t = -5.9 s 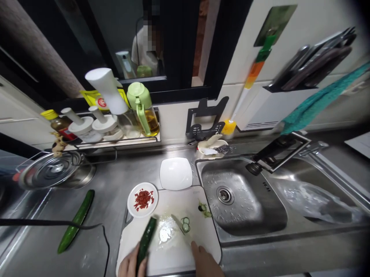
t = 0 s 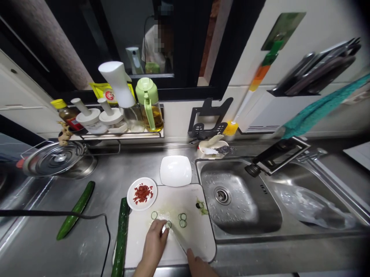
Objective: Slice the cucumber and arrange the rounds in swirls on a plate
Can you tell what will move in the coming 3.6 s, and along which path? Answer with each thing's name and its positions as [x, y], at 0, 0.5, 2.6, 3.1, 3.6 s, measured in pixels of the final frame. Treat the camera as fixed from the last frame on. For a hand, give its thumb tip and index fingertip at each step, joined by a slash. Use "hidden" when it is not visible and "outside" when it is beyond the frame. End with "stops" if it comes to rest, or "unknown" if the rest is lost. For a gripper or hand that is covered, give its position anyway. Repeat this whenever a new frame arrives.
left hand: [167, 227]/[169, 222] [166, 227]/[168, 222] [178, 224]/[180, 223] [167, 222]/[168, 224] [164, 227]/[166, 221]

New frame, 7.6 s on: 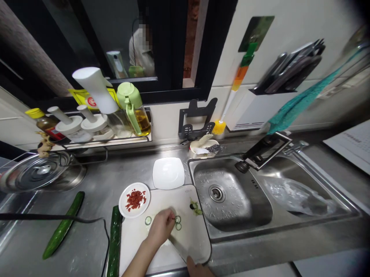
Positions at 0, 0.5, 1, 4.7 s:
left hand: [171, 219]/[174, 221] [161, 228]/[165, 226] [160, 231]/[162, 227] [156, 229]/[159, 231]

